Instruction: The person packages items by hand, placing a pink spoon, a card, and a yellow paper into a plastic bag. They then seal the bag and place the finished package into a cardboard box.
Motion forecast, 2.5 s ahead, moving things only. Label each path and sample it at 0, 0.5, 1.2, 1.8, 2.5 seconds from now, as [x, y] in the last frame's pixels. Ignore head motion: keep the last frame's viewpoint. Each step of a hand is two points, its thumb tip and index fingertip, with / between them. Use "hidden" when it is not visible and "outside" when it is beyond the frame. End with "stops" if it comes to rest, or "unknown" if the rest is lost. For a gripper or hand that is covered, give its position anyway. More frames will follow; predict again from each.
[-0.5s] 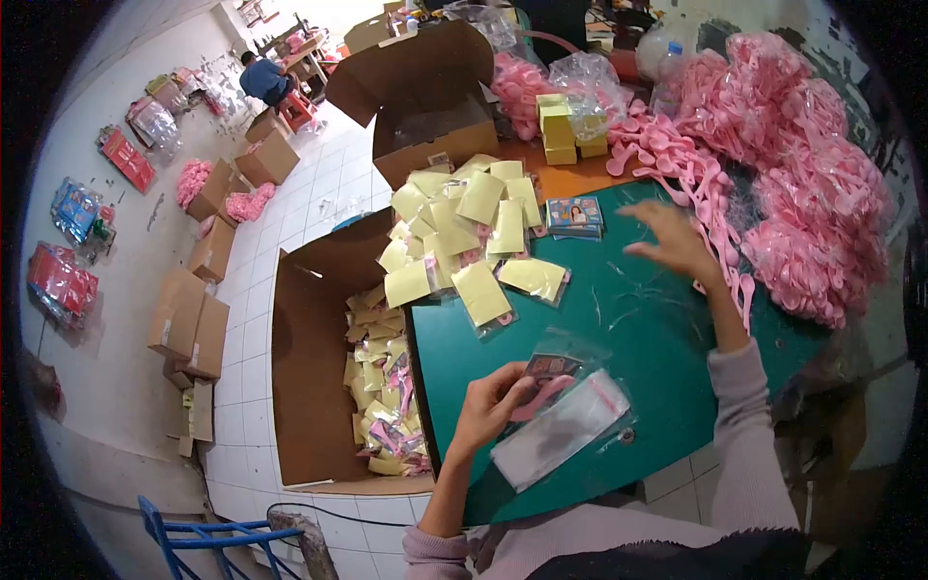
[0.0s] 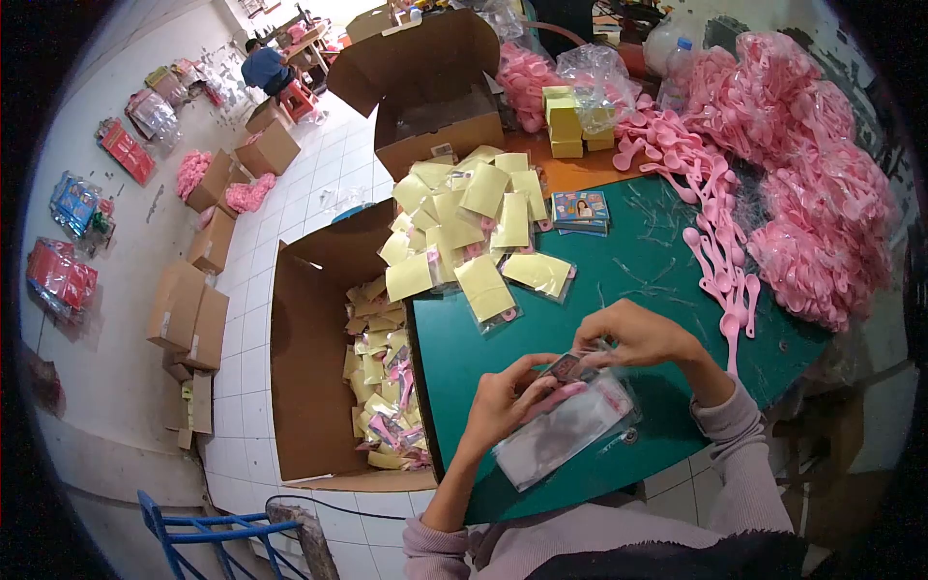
clear bag with pink spoon, card and yellow paper: [561, 377] [541, 356] [536, 362] stops
left hand: [552, 379]/[554, 357] [529, 366]/[513, 347] [534, 390]/[545, 378] [548, 399]/[548, 379] [527, 379]/[517, 355]
right hand: [585, 370]/[581, 354] [580, 351]/[579, 342] [560, 394]/[555, 361] [560, 392]/[566, 370] [554, 402]/[561, 385]

